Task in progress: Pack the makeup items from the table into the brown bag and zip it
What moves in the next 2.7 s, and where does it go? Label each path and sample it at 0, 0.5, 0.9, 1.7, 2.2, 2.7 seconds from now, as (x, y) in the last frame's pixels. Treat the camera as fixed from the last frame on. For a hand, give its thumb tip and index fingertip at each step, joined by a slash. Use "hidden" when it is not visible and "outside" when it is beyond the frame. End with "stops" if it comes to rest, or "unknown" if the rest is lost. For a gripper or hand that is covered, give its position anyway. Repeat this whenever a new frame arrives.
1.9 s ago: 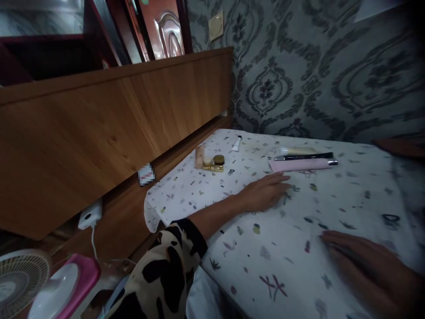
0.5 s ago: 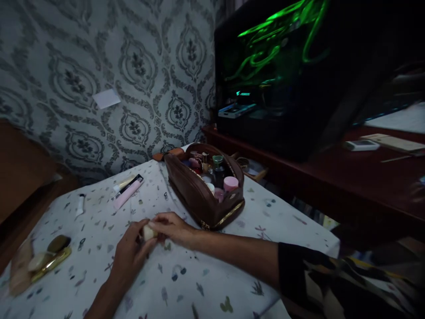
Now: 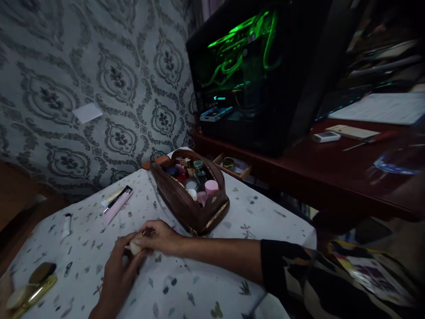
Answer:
small cream-yellow jar: (136, 245) (134, 221) (158, 176) (185, 157) hidden hidden
left hand: (144, 247)/(137, 236) (140, 225)/(130, 212) (169, 202)/(160, 184) (180, 210)/(184, 189) stops
right hand: (128, 243)/(138, 236) (127, 228)/(130, 215) (155, 180)/(155, 165) (185, 161)/(181, 156) (176, 178)/(170, 181) unknown

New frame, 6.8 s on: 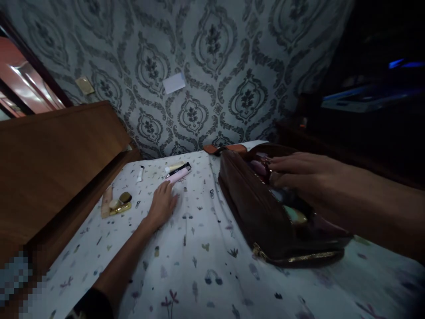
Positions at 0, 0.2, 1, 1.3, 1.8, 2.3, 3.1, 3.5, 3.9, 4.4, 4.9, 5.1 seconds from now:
pink tube with silver cap: (178, 175) (178, 175) (178, 175) (178, 175) (182, 177) (186, 181) (187, 190) (189, 193) (195, 196) (192, 200) (193, 195) (191, 195)
left hand: (176, 195)/(175, 185) (169, 187)/(167, 180) (153, 177)/(152, 173) (172, 179)/(173, 174) (174, 182)/(177, 177) (182, 186)/(180, 184) (182, 195)/(181, 190) (186, 198)/(186, 192) (190, 200)/(190, 196) (192, 204)/(190, 197) (194, 199)/(190, 192) (193, 200)/(189, 191)

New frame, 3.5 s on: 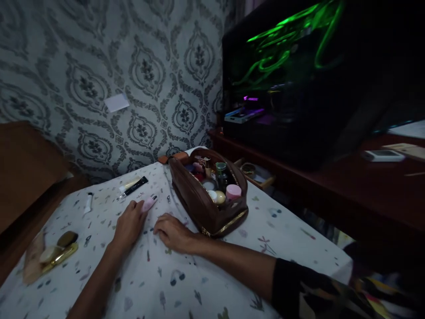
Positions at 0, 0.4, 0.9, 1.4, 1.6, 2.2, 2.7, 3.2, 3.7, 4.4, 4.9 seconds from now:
small dark jar with olive-gold lid: (67, 239) (67, 239) (67, 239) (67, 239) (67, 239) (67, 239) (67, 239) (80, 232) (86, 231) (100, 233) (122, 252)
left hand: (144, 211)/(145, 206) (148, 212)/(149, 208) (151, 215)/(149, 209) (152, 209)/(148, 204) (152, 211)/(148, 204) (126, 221)/(127, 217) (67, 245)/(56, 241) (76, 239)/(76, 228) (88, 234)/(87, 225) (106, 231)/(103, 225) (131, 252)/(126, 244)
right hand: (159, 233)/(152, 236) (158, 232)/(153, 234) (158, 232)/(154, 233) (157, 244)/(154, 237) (156, 242)/(152, 238) (158, 234)/(151, 239) (158, 233)/(151, 238) (158, 234)/(151, 239) (158, 234)/(151, 239) (157, 237)/(153, 238) (154, 237)/(151, 236)

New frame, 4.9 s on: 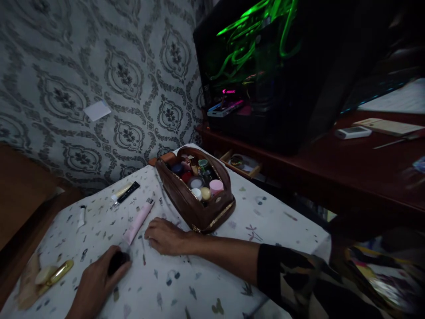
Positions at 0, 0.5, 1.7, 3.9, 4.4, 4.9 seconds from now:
small dark jar with olive-gold lid: (118, 261) (145, 248) (140, 225) hidden hidden hidden
left hand: (127, 260)/(122, 252) (148, 254)/(136, 231) (143, 218)/(146, 212) (171, 196)/(179, 184) (171, 196)/(180, 184) (173, 201)/(177, 184)
right hand: (148, 242)/(145, 241) (138, 262)/(140, 241) (142, 222)/(142, 225) unknown

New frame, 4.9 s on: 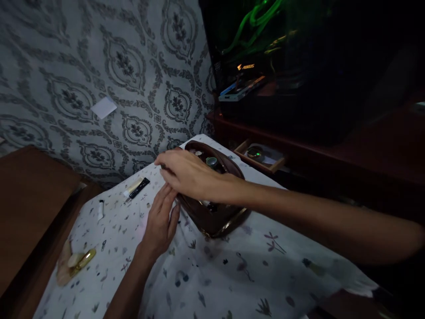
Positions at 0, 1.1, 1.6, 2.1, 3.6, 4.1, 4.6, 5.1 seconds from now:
shiny gold tube: (83, 261) (83, 261) (83, 261) (85, 263) (122, 261) (150, 256) (149, 240) (159, 242)
left hand: (177, 205)/(181, 187) (87, 252)/(84, 244) (69, 268)/(74, 258) (89, 258)/(84, 261) (123, 267)/(123, 253) (151, 260)/(150, 243) (144, 211)/(150, 209) (145, 206)/(149, 210)
right hand: (164, 168)/(160, 170) (156, 246)/(150, 246) (157, 245)/(153, 248) (157, 247)/(153, 251) (161, 247)/(156, 252) (158, 261)/(152, 250) (146, 250)/(155, 248) (153, 256)/(161, 249)

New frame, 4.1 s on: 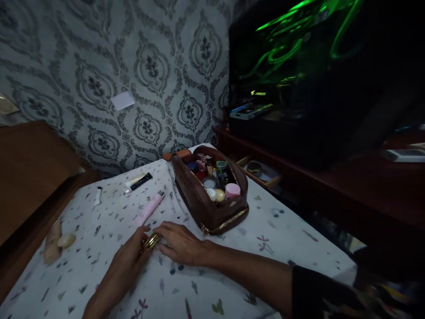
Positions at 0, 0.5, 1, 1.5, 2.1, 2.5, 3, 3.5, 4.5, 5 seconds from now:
shiny gold tube: (151, 242) (155, 224) (163, 228) (173, 233) (169, 242) (166, 237) (155, 220) (176, 219) hidden hidden
left hand: (151, 245)/(151, 231) (157, 197)/(159, 198) (157, 192)/(158, 198) (164, 202)/(168, 209) (158, 205)/(165, 216) (156, 204)/(165, 215) (166, 214)/(164, 206) (179, 222)/(177, 192) (203, 206)/(204, 187) (204, 213)/(200, 196)
right hand: (157, 247)/(152, 237) (150, 234)/(157, 234) (155, 241)/(163, 236) unknown

